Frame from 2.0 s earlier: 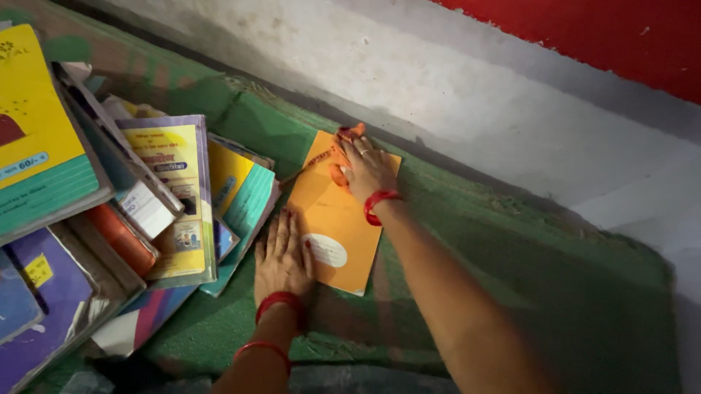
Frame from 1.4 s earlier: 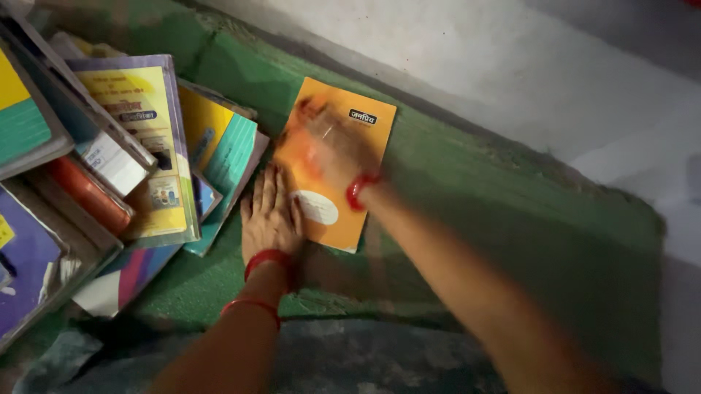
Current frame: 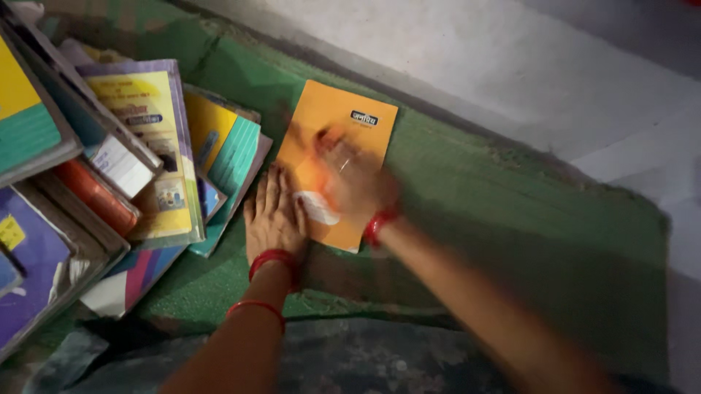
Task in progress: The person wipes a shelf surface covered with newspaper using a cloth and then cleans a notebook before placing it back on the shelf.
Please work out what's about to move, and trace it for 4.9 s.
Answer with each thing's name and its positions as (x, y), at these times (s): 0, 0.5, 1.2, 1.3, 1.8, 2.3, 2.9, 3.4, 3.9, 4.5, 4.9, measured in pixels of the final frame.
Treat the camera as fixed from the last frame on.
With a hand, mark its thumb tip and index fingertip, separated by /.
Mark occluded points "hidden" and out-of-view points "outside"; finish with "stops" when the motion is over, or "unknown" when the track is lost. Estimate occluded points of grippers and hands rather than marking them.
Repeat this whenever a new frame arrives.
orange notebook: (332, 165) (332, 165) (332, 165) (332, 165) (332, 165) (332, 165) (328, 157) (341, 142) outside hidden hidden
orange cloth: (323, 162) (329, 162) (366, 162) (369, 159) (371, 148) (379, 152) (374, 152) (356, 125) outside hidden hidden
left hand: (297, 201)/(279, 168) (299, 199)/(281, 167) (289, 202)/(272, 171) (289, 198)/(272, 168) (302, 192)/(275, 160) (321, 199)/(283, 163) (313, 186)/(277, 133) (331, 139)/(328, 121) outside unknown
right hand: (339, 174)/(338, 145) (335, 182)/(330, 154) (369, 179)/(366, 145) (372, 180)/(366, 145) (371, 170)/(371, 132) (374, 176)/(373, 132) (379, 173)/(375, 138) (353, 132)/(359, 108) outside unknown

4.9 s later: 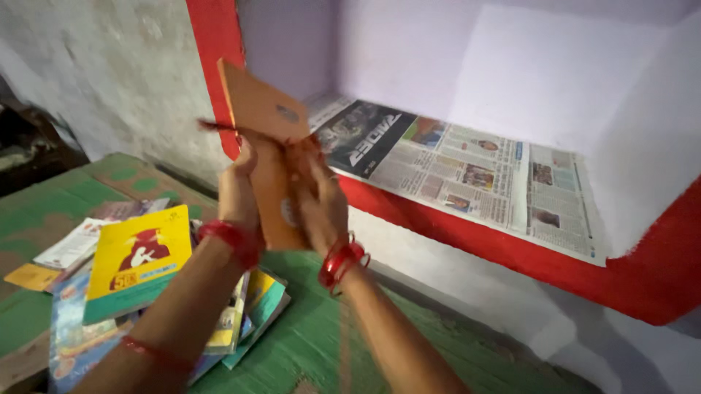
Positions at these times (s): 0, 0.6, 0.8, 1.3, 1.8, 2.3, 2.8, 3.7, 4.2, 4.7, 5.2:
orange notebook: (274, 159) (261, 159) (241, 164) (191, 150) (259, 175) (242, 156) (254, 158) (247, 170) (261, 181) (263, 191) (258, 197)
orange cloth: (301, 162) (297, 156) (226, 140) (211, 151) (339, 177) (278, 140) (229, 123) (297, 115) (275, 111) (281, 118) (304, 104)
left hand: (245, 137)/(289, 134) (243, 148)/(283, 140) (204, 146)/(243, 131) (166, 134)/(220, 127) (219, 149)/(242, 145) (248, 139)/(275, 129) (191, 137)/(239, 121) (212, 139)/(257, 123) (223, 150)/(249, 139) (237, 150)/(263, 145) (246, 160)/(276, 155)
right hand: (296, 176)/(306, 139) (288, 172)/(298, 138) (228, 171)/(230, 138) (215, 177)/(217, 136) (330, 157)/(321, 146) (265, 129)/(275, 104) (226, 153)/(251, 105) (298, 123)/(295, 84) (288, 144)/(268, 109) (295, 153)/(274, 118) (301, 130)/(297, 95)

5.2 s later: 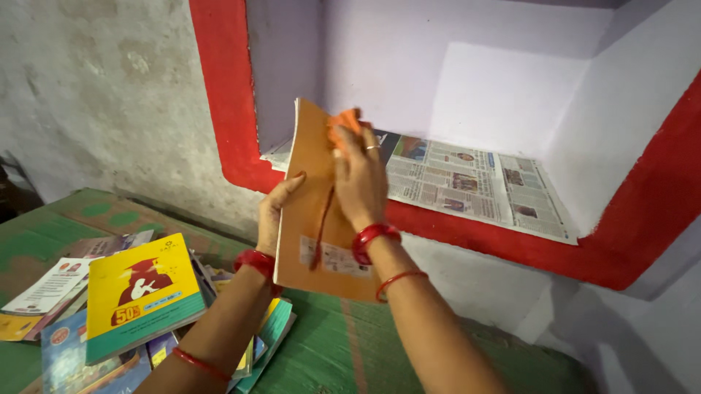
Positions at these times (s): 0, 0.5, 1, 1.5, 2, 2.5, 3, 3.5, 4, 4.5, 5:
orange notebook: (324, 206) (331, 193) (302, 187) (314, 199) (326, 177) (343, 166) (315, 169) (319, 162) (312, 151) (314, 141) (316, 141)
orange cloth: (344, 129) (309, 138) (298, 178) (355, 199) (351, 222) (375, 196) (366, 205) (361, 213) (339, 197) (342, 174) (332, 171)
left hand: (299, 178)/(321, 173) (291, 172)/(312, 162) (272, 169)/(296, 158) (286, 168)/(298, 160) (306, 166)/(335, 159) (286, 193)/(287, 204) (287, 184)/(271, 177) (292, 186)/(279, 184) (292, 178)/(267, 161) (291, 180)/(285, 160) (283, 179)/(280, 167)
right hand: (342, 151)/(338, 122) (304, 169)/(300, 140) (301, 201)/(294, 178) (357, 194)/(345, 188) (334, 173)/(329, 169) (373, 157)/(371, 152) (368, 170)/(370, 174) (339, 191)/(352, 168) (330, 176)/(333, 169) (349, 152)/(345, 153) (339, 152)/(329, 155)

